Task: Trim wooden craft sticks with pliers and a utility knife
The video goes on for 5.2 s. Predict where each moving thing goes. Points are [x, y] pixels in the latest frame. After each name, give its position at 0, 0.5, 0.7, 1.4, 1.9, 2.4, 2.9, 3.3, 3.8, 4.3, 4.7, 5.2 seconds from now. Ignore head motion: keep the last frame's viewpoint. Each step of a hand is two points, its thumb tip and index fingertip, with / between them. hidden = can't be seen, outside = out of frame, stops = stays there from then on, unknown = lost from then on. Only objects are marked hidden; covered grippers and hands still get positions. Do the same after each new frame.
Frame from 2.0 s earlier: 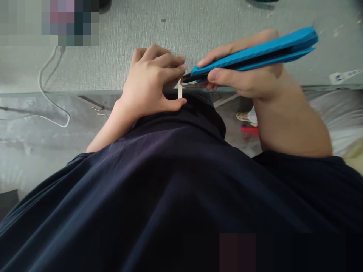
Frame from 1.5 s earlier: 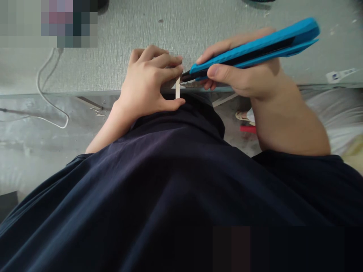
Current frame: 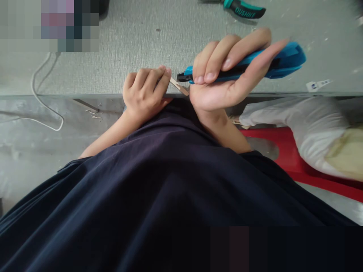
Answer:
blue utility knife: [243, 68] [238, 71] [238, 72] [237, 74] [240, 55] [238, 70] [237, 77] [239, 80] [240, 84] [245, 74] [240, 68] [240, 67]
right hand: [279, 40]/[215, 64] [273, 85]/[211, 71] [293, 70]/[211, 70] [287, 74]/[212, 73] [241, 28]/[193, 62] [252, 28]/[192, 71] [257, 39]/[197, 76] [273, 42]/[202, 79] [281, 21]/[205, 81] [266, 51]/[208, 70] [242, 45]/[201, 70] [240, 44]/[199, 67]

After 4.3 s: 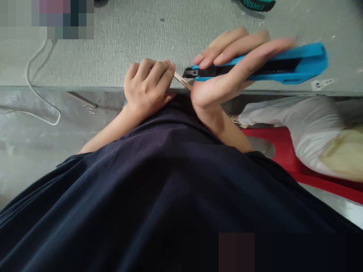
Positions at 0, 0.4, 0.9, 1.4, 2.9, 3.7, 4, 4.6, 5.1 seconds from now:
blue utility knife: [254, 68] [251, 61] [251, 59] [245, 69] [250, 80] [250, 58] [250, 58] [245, 73] [249, 78]
right hand: [279, 43]/[215, 63] [257, 34]/[208, 62] [255, 33]/[206, 60] [261, 33]/[201, 68] [297, 78]/[212, 74] [270, 42]/[205, 62] [258, 47]/[203, 61] [263, 52]/[204, 73] [277, 61]/[207, 77]

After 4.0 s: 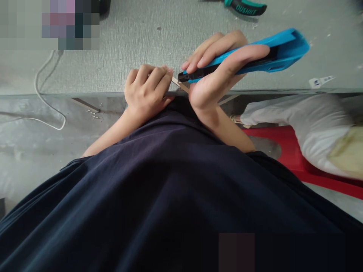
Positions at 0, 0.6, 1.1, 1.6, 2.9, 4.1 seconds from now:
blue utility knife: [243, 61] [239, 75] [243, 79] [246, 81] [246, 77] [263, 56]
wooden craft stick: [176, 82] [176, 81] [176, 82] [176, 83] [171, 76] [184, 94]
left hand: [178, 98]/[173, 77] [177, 96]/[172, 76] [173, 92]/[170, 76] [172, 91]/[170, 76] [173, 97]/[167, 70] [184, 91]/[180, 85]
right hand: [248, 50]/[199, 65] [253, 56]/[200, 76] [267, 63]/[203, 80] [272, 78]/[203, 80] [250, 67]/[205, 72] [298, 29]/[228, 53]

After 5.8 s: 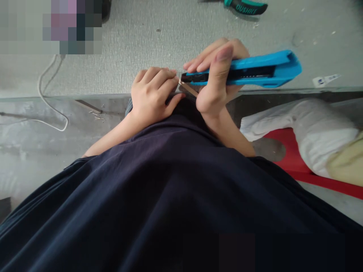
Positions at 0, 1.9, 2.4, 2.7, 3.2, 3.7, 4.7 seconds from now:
blue utility knife: [240, 73] hidden [248, 67] [248, 66] [246, 71] [242, 80] [246, 83]

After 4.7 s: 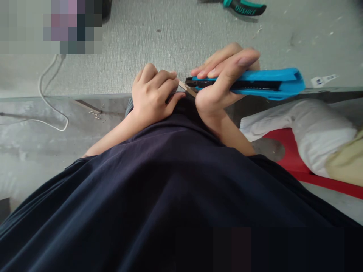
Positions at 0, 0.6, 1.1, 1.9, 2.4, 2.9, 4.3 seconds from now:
blue utility knife: [245, 83] [251, 78] [245, 70] [240, 71] [241, 77] [242, 82] [244, 67]
right hand: [246, 57]/[208, 78] [259, 56]/[217, 72] [238, 48]/[208, 65] [219, 46]/[198, 72] unknown

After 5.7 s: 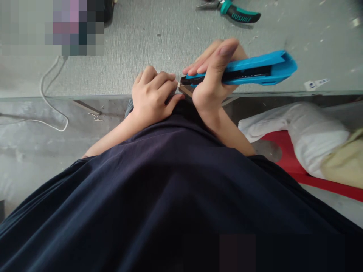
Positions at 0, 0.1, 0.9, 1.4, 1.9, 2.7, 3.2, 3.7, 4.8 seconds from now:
blue utility knife: [238, 73] [238, 76] [238, 85] [239, 87] [247, 84] [239, 73] [248, 86] [232, 85] [238, 64]
wooden craft stick: [181, 88] [182, 88] [182, 88] [183, 88] [183, 88] [182, 88] [180, 86] [171, 84] [176, 80]
left hand: [183, 97]/[176, 89] [183, 97]/[176, 89] [183, 97]/[176, 89] [185, 99]/[177, 90] [183, 98]/[176, 89] [184, 98]/[177, 90] [183, 100]/[172, 88] [182, 97]/[165, 86] [180, 99]/[172, 71]
right hand: [232, 41]/[196, 74] [232, 43]/[198, 74] [237, 56]/[202, 83] [241, 57]/[203, 83] [263, 75]/[210, 77] [231, 51]/[202, 72] [282, 73]/[228, 70] [222, 71]/[197, 83] [237, 44]/[206, 60]

